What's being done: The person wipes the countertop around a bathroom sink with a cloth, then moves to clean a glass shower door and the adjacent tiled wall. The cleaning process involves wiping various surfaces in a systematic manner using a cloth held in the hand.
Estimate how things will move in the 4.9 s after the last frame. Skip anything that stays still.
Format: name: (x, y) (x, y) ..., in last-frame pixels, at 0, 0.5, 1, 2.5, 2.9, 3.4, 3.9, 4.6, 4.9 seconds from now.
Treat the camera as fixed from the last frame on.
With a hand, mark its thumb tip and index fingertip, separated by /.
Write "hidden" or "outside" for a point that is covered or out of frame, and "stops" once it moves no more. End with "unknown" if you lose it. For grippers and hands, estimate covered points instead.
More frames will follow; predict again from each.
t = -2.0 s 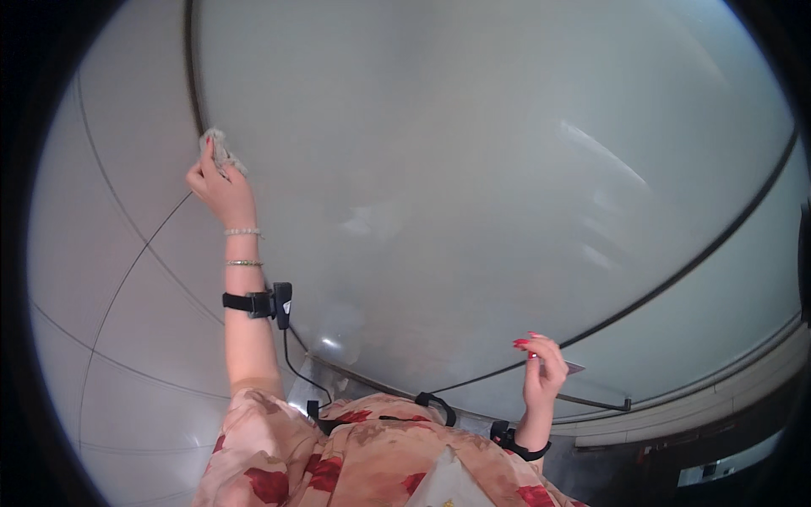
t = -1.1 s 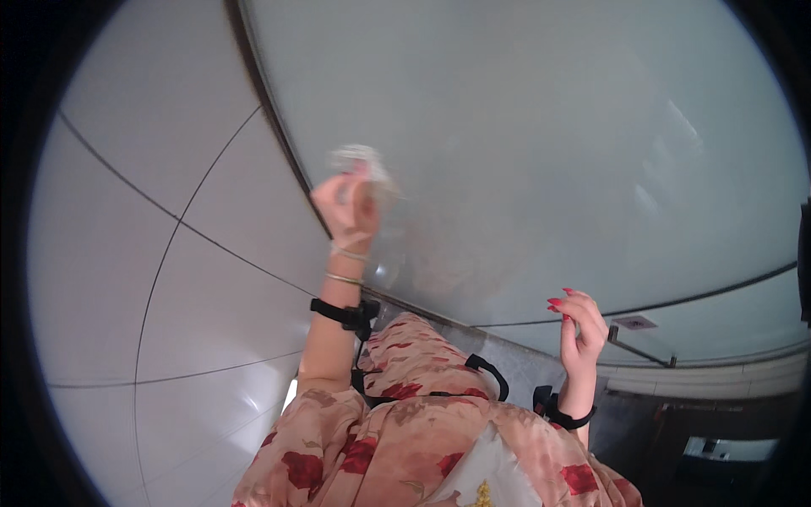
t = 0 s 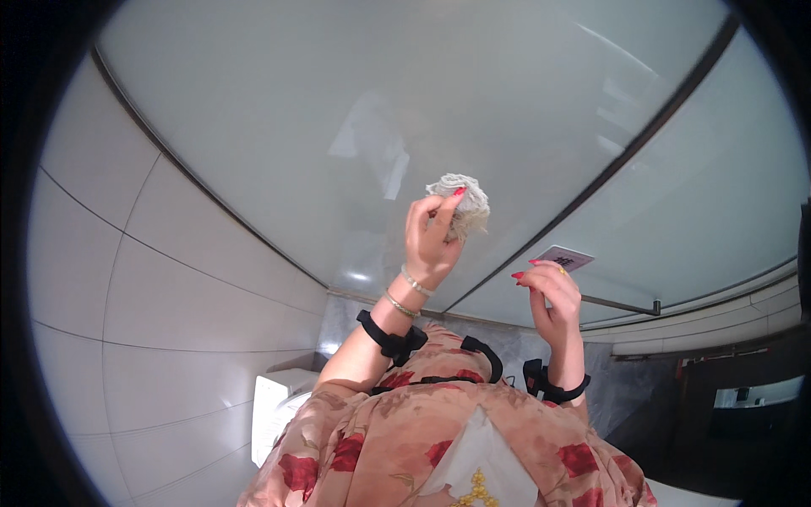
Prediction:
off-white cleaning cloth: (461, 203) (511, 244) (324, 212) (329, 109) (482, 189) (506, 195) (426, 274) (471, 299) (527, 188)
left hand: (453, 222)/(457, 192) (506, 260)/(518, 244) (328, 224)/(313, 199) (366, 125)/(343, 99) (463, 206)/(479, 190) (485, 211)/(509, 192) (425, 287)/(436, 274) (473, 321)/(468, 295) (438, 312)/(433, 293)
right hand: (534, 288)/(525, 281) (561, 308)/(553, 304) (498, 290)/(488, 286) (501, 273)/(488, 267) (529, 285)/(520, 277) (548, 295)/(543, 286) (550, 306)/(545, 300) (486, 311)/(476, 287) (533, 229)/(524, 210)

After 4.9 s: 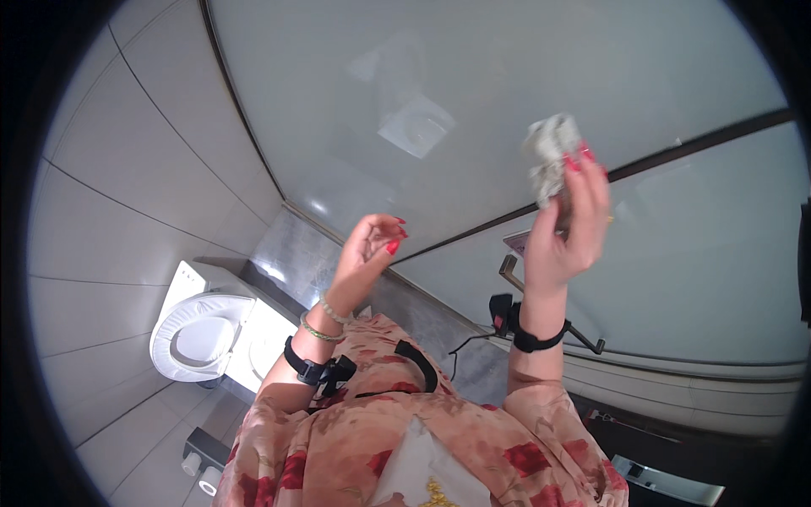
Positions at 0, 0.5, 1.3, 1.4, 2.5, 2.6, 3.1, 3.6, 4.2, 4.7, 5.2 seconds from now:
off-white cleaning cloth: (553, 152) (415, 216) (390, 179) (391, 163) (363, 45) (338, 123) (315, 48) (289, 126) (370, 216) (316, 187) (413, 244)
white toilet lid with seat: (200, 337) (200, 337) (200, 337) (200, 337) (200, 337) (200, 337) (188, 347) (237, 364) (296, 377) (263, 343) (263, 343)
left hand: (396, 248)/(399, 225) (352, 243)/(356, 233) (336, 225)/(342, 217) (331, 224)/(337, 217) (351, 218)/(354, 213) (356, 222)/(358, 216) (188, 287)/(178, 292) (230, 367)/(236, 376) (342, 381)/(344, 385) (324, 314)/(327, 322) (340, 278)/(338, 281)
right hand: (538, 198)/(542, 169) (412, 231)/(403, 225) (401, 200)/(393, 195) (402, 187)/(394, 181) (366, 89)/(349, 81) (357, 149)/(344, 143) (350, 73)/(316, 72) (299, 143)/(293, 144) (377, 219)/(377, 222) (325, 197)/(325, 197) (417, 249)/(418, 250)

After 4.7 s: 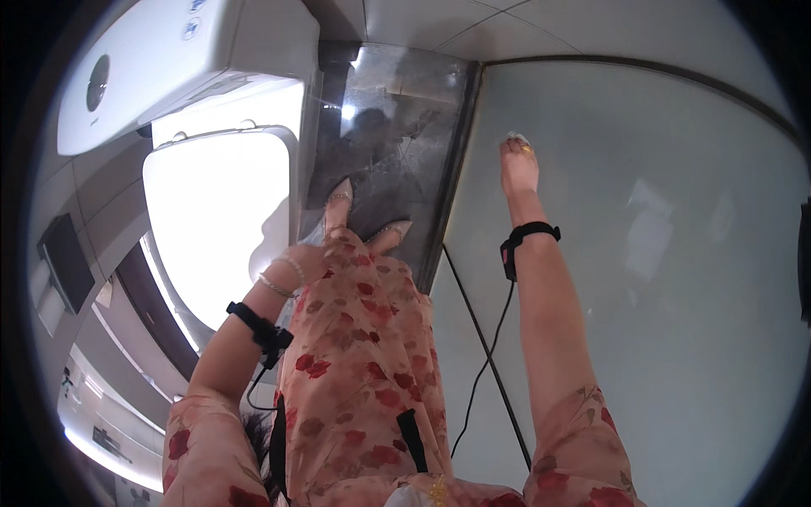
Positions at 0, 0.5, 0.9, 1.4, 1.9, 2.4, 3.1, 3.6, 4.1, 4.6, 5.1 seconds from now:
off-white cleaning cloth: (517, 141) (463, 288) (473, 239) (445, 298) (424, 82) (339, 38) hidden hidden hidden hidden hidden
left hand: (321, 273)/(316, 273) (384, 266)/(380, 257) (374, 262)/(372, 254) (368, 257)/(367, 241) (425, 183)/(422, 106) (316, 180)/(282, 49) (327, 265)/(349, 205) (113, 203)/(119, 147) unknown
right hand: (503, 162)/(503, 159) (458, 298)/(457, 297) (464, 250)/(462, 248) (447, 290)/(448, 288) (437, 133)/(455, 102) (341, 52)/(358, 25) unknown

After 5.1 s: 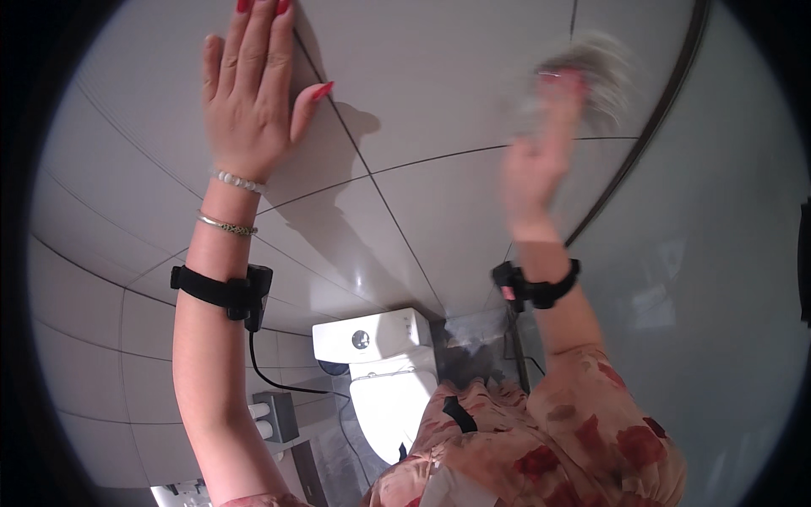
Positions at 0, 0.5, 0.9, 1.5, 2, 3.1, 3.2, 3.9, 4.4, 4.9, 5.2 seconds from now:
off-white cleaning cloth: (583, 81) (619, 139) (423, 221) (550, 204) (590, 181) (494, 218) (507, 180) (394, 170) (387, 93) (268, 217) (332, 247)
left hand: (327, 72)/(295, 3) (303, 71)/(290, 9) (284, 79)/(270, 23) (289, 71)/(283, 16) (283, 68)/(281, 9) (278, 83)/(263, 15) (283, 81)/(266, 13) (334, 71)/(329, 2) (457, 170)/(453, 115) (324, 215)/(273, 195) (368, 232)/(316, 234)
right hand: (512, 134)/(525, 84) (586, 174)/(598, 141) (451, 240)/(430, 227) (544, 227)/(553, 194) (567, 208)/(590, 176) (495, 241)/(484, 216) (489, 211)/(498, 169) (398, 205)/(377, 156) (430, 151)/(403, 118) (526, 115)/(521, 27) (517, 115)/(516, 27)

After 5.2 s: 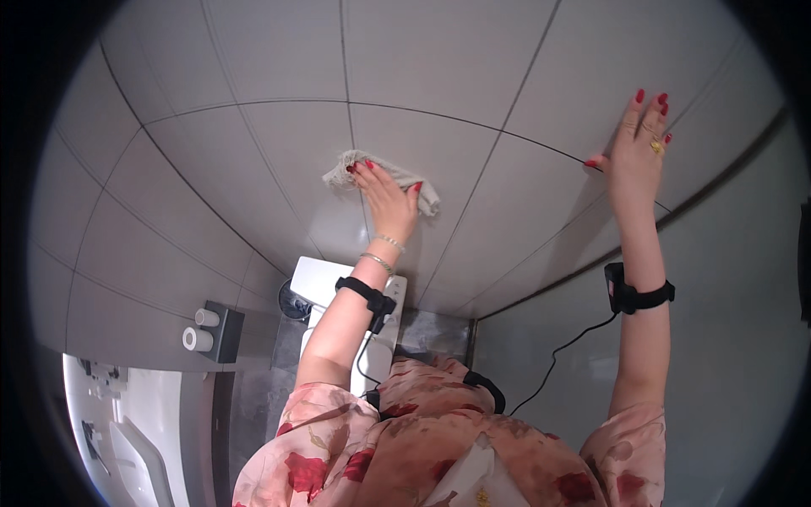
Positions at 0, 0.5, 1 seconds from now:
off-white cleaning cloth: (380, 179) (534, 167) (381, 203)
left hand: (419, 182)/(373, 160) (522, 201)/(538, 165) (370, 195)/(345, 205)
right hand: (599, 151)/(639, 96) (591, 192)/(614, 141) (503, 345)/(503, 319)

